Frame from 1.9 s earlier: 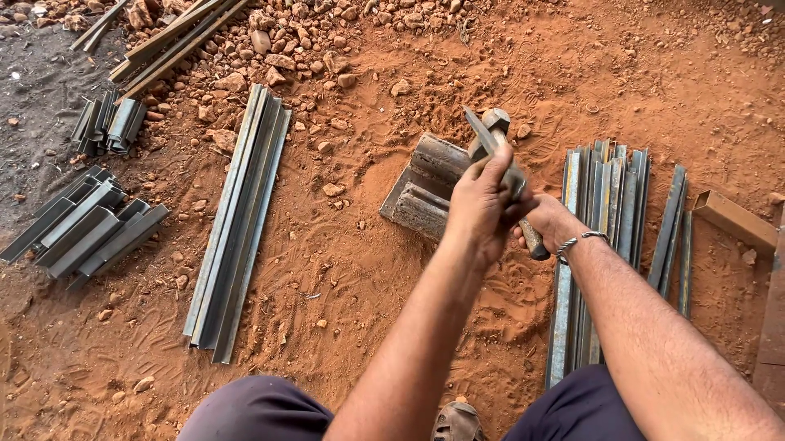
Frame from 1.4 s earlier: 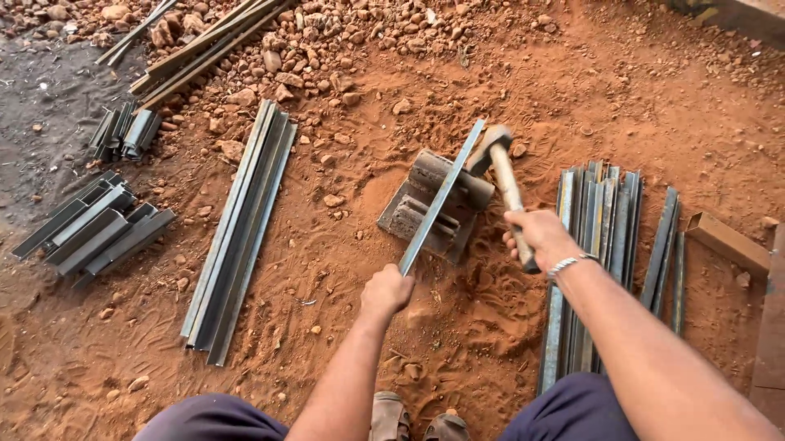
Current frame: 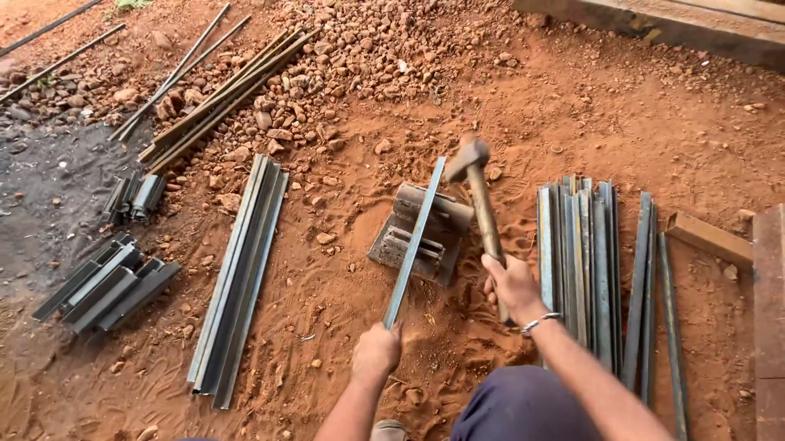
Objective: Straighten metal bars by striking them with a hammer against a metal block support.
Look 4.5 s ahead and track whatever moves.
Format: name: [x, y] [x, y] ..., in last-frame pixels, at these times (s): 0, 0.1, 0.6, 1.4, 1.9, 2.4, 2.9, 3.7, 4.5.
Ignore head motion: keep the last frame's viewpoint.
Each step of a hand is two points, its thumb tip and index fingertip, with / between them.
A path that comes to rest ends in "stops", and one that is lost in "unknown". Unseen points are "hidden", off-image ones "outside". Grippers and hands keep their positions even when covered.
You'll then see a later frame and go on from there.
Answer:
wooden-handled hammer: [483, 214] [497, 189] [503, 242] [515, 287] [515, 286] [514, 289] [510, 287] [529, 147] [459, 213]
steel angle bar: [415, 245] [412, 244] [431, 240] [452, 188] [450, 195] [452, 189] [448, 189] [427, 219] [415, 271]
left hand: [394, 322]/[387, 338] [392, 327]/[382, 340] [423, 286]/[430, 306] [446, 178]/[470, 202] [442, 188]/[466, 202] [441, 189]/[462, 194] [438, 195]/[461, 197] [412, 279]/[413, 304] [399, 327]/[396, 351]
right hand: [483, 258]/[486, 265] [485, 246]/[486, 253] [505, 274]/[508, 295] [524, 308]/[521, 327] [526, 309]/[522, 330] [527, 310]/[524, 336] [519, 318]/[521, 330] [510, 235]/[514, 227] [473, 269]/[487, 266]

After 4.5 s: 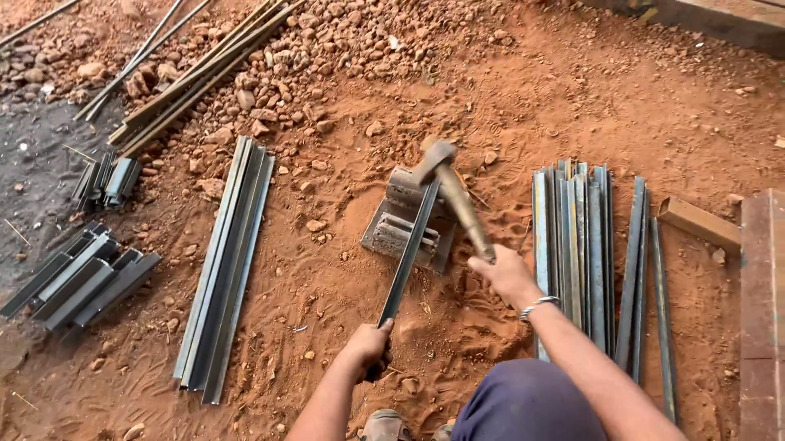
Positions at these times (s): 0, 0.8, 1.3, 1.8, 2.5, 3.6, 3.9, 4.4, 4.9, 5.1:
wooden-handled hammer: [459, 202] [530, 275] [525, 272] [523, 275] [515, 322] [515, 322] [515, 322] [515, 322] [515, 322] [505, 295]
steel angle bar: [408, 260] [456, 200] [464, 179] [461, 183] [481, 201] [433, 255] [453, 225] [446, 216] [403, 254] [395, 263]
left hand: [392, 318]/[388, 342] [446, 209]/[470, 207] [456, 186]/[491, 184] [455, 178]/[475, 190] [489, 199]/[508, 210] [443, 295]/[446, 298] [474, 250]/[484, 242] [445, 222]/[468, 227] [390, 320]/[391, 322] [378, 326]/[379, 355]
right hand: [469, 259]/[482, 255] [521, 302]/[521, 315] [516, 304]/[516, 315] [516, 305]/[516, 316] [510, 268]/[509, 257] [435, 224]/[434, 224] [455, 211]/[445, 220] [447, 205]/[434, 207] [527, 275]/[541, 284] [494, 334]/[516, 342]

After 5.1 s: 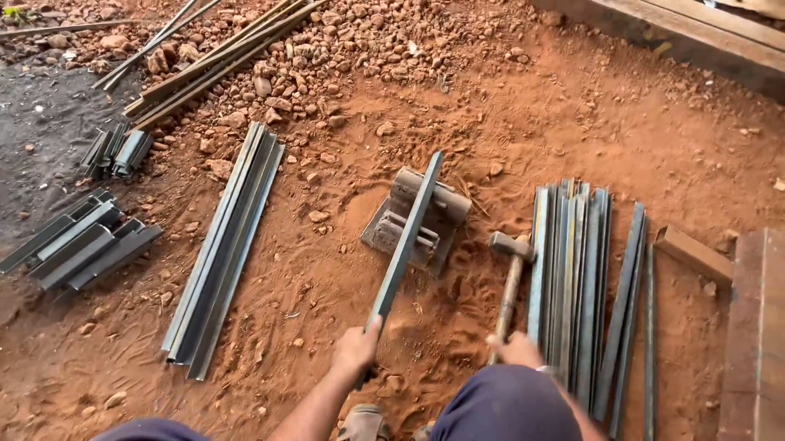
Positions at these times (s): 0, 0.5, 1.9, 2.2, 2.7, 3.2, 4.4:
wooden-handled hammer: [510, 292] [534, 260] [503, 290] [514, 302] [515, 298] [511, 302] [520, 126]
steel angle bar: [404, 255] [397, 256] [414, 250] [472, 215] [483, 192] [455, 227] [396, 262]
left hand: [381, 315]/[379, 343] [366, 308]/[363, 352] [400, 309]/[409, 316] [473, 225]/[485, 242] [480, 190]/[499, 212] [454, 259]/[461, 268] [353, 333]/[347, 379]
right hand: [493, 335]/[514, 346] [514, 315]/[517, 317] [514, 349]/[506, 357] [519, 410]/[513, 415] [525, 433]/[522, 434] [504, 417]/[505, 417] [486, 221]/[497, 231]

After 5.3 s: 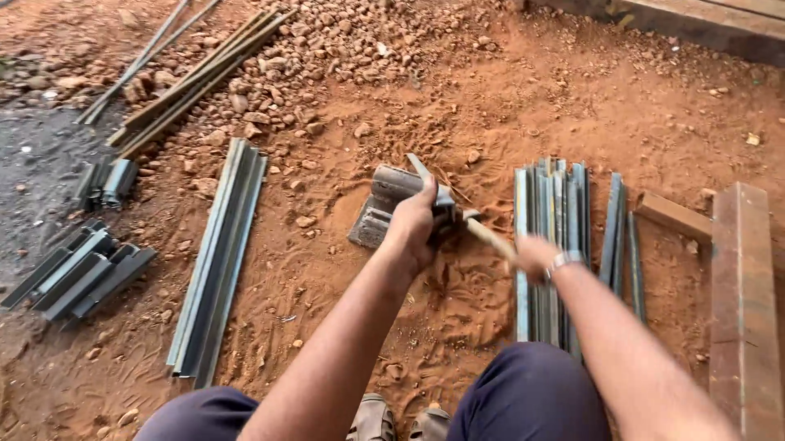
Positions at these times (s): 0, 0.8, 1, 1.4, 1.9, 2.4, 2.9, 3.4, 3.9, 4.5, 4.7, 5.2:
wooden-handled hammer: [488, 236] [483, 231] [483, 232] [481, 237] [483, 237] [453, 300] stops
steel angle bar: [428, 181] [430, 184] [430, 185] [424, 192] [424, 188] [414, 218] [490, 219] [548, 269] hidden hidden hidden hidden
steel angle bar: [233, 272] [233, 272] [233, 272] [233, 272] [233, 272] [233, 272] [233, 272] [231, 262] [264, 233] [391, 235] [411, 223] [424, 203]
left hand: [427, 183]/[444, 197] [426, 182]/[446, 199] [426, 180]/[447, 201] [420, 192]/[442, 201] [415, 199]/[449, 197] [429, 225]/[444, 241] [321, 238]/[318, 244] [208, 342]/[203, 345] [271, 255]/[272, 250] [420, 324]/[382, 285] [428, 318]/[411, 309] [417, 223]/[436, 221]
right hand: [497, 259]/[512, 268] [500, 245]/[514, 250] [500, 245]/[511, 248] [498, 246]/[511, 245] [498, 249]/[503, 246] [459, 267]/[458, 281] [495, 255]/[498, 250] [543, 306]/[564, 301] [441, 250]/[455, 255] [391, 263]/[391, 270] [406, 244]/[402, 251] [426, 206]/[415, 209]

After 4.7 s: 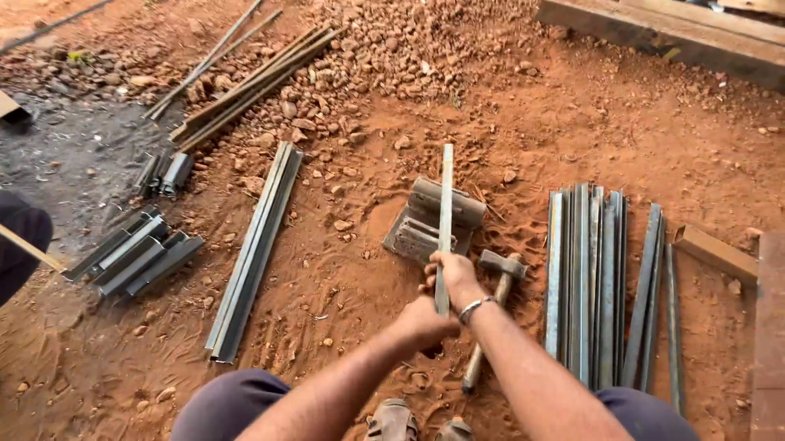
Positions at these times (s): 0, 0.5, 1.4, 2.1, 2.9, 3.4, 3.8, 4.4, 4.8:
wooden-handled hammer: [498, 304] [498, 304] hidden [498, 355] [518, 274] [470, 214] [491, 152] [474, 185] [503, 242]
steel angle bar: [445, 230] [461, 212] [471, 194] [473, 196] [451, 209] [454, 188] [453, 209] [425, 253] [442, 240]
left hand: [456, 323]/[440, 313] [452, 230]/[470, 230] [476, 204]/[504, 203] [479, 211]/[503, 208] [425, 271]/[416, 284] [435, 246]/[428, 258] [427, 274]/[424, 290] [401, 323]/[389, 341] [418, 313]/[405, 329]
right hand: [437, 251]/[433, 258] [460, 215]/[448, 218] [491, 335]/[492, 318] [487, 319]/[505, 310] [502, 288]/[509, 281] [477, 245]/[478, 262] [490, 208]/[494, 221] [474, 226]/[477, 245] [495, 269]/[488, 292]

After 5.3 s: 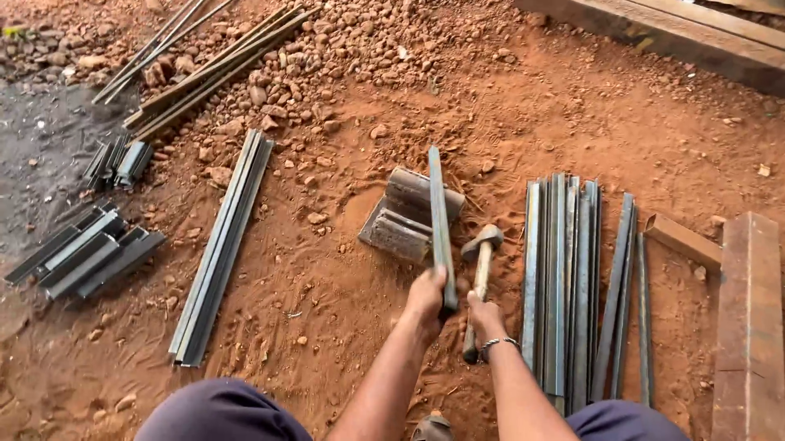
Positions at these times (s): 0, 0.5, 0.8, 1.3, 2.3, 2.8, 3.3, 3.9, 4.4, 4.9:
wooden-handled hammer: [481, 279] [491, 285] [489, 284] [489, 284] [486, 284] [544, 131] [480, 178] [485, 187] [484, 234] [492, 289]
steel angle bar: [442, 228] [454, 184] [456, 178] [460, 179] [420, 218] [434, 181] [434, 174] [422, 215] [424, 218] [451, 190]
left hand: [440, 266]/[453, 268] [446, 192]/[484, 189] [450, 188]/[483, 186] [460, 185]/[481, 197] [424, 285]/[406, 287] [413, 251]/[405, 251] [412, 249]/[407, 249] [398, 295]/[390, 296] [406, 308]/[397, 310] [455, 219]/[465, 227]
right hand: [471, 292]/[467, 309] [483, 295]/[475, 311] [481, 294]/[472, 309] [480, 295]/[472, 310] [468, 298]/[467, 308] [505, 207]/[504, 210] [477, 223]/[473, 239] [478, 222]/[470, 243] [481, 260]/[474, 282] [481, 299]/[475, 320]

